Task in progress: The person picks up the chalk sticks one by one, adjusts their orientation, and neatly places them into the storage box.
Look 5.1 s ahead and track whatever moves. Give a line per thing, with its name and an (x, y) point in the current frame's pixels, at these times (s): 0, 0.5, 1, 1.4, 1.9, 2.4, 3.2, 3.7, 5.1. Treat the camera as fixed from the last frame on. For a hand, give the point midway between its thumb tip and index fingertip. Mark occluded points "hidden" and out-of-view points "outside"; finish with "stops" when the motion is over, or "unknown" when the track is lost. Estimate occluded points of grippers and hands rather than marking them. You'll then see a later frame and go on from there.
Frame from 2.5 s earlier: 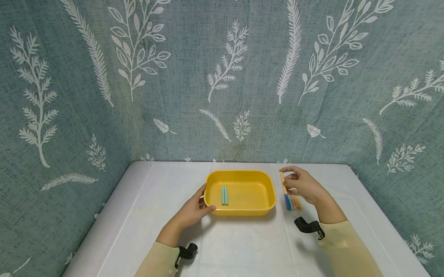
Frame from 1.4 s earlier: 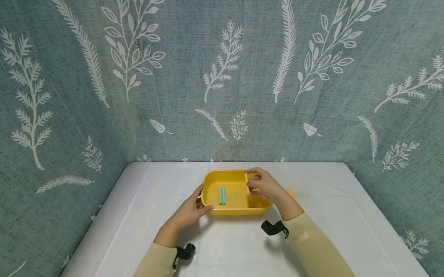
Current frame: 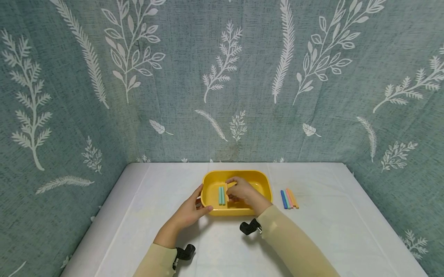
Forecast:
right hand: (220, 188) (219, 189) (220, 190) (220, 190) (219, 190) (221, 188) (231, 181) (248, 177) (284, 183)

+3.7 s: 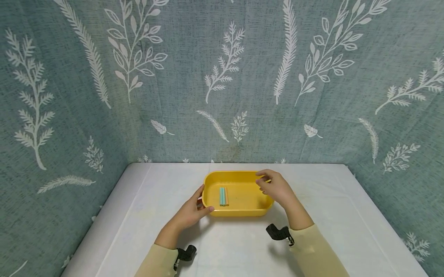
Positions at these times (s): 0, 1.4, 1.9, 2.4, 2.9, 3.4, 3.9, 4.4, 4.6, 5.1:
right hand: (249, 178) (286, 184) (287, 189) (287, 191) (287, 193) (287, 195) (288, 194) (290, 192) (289, 191) (288, 185)

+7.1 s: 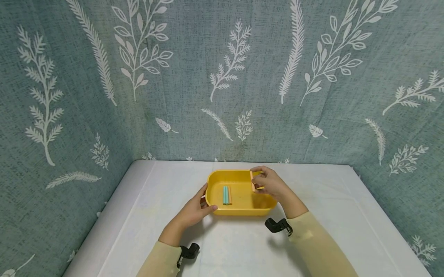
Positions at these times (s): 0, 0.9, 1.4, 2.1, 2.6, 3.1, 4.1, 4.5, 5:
orange chalk stick: (253, 181) (237, 188) (235, 191) (233, 194) stops
right hand: (245, 175) (231, 183) (228, 186) (227, 188) (227, 189) (229, 186) (251, 179) (264, 178) (279, 179)

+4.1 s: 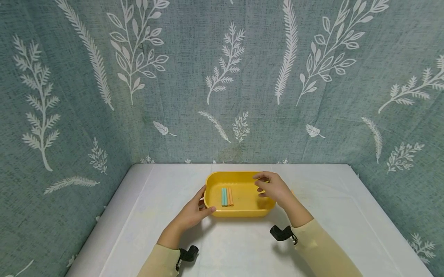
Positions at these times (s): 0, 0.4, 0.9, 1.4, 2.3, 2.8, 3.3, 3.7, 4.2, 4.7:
orange chalk stick: (295, 199) (295, 199) (295, 199) (295, 199) (295, 199) (294, 199) (295, 199) (297, 197) (294, 191) (285, 184)
right hand: (248, 180) (262, 178) (277, 180) (286, 185) (286, 192) (285, 194) (286, 194) (289, 191) (286, 185) (276, 177)

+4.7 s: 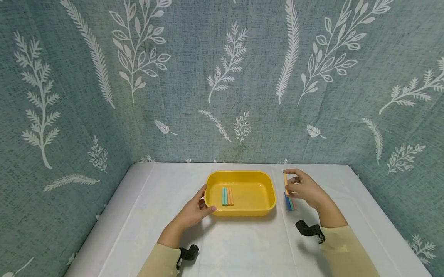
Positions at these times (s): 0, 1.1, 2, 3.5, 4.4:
orange chalk stick: (286, 184) (254, 179) (239, 188) (234, 195) (234, 197)
right hand: (277, 177) (248, 173) (231, 183) (227, 191) (229, 186)

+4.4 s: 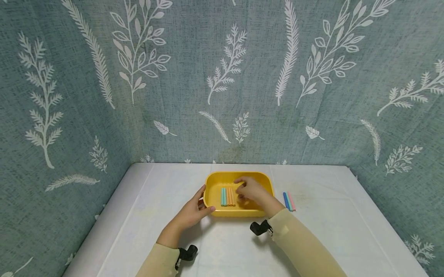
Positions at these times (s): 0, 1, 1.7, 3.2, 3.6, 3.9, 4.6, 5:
right hand: (229, 186) (249, 179) (271, 182) (284, 195) stops

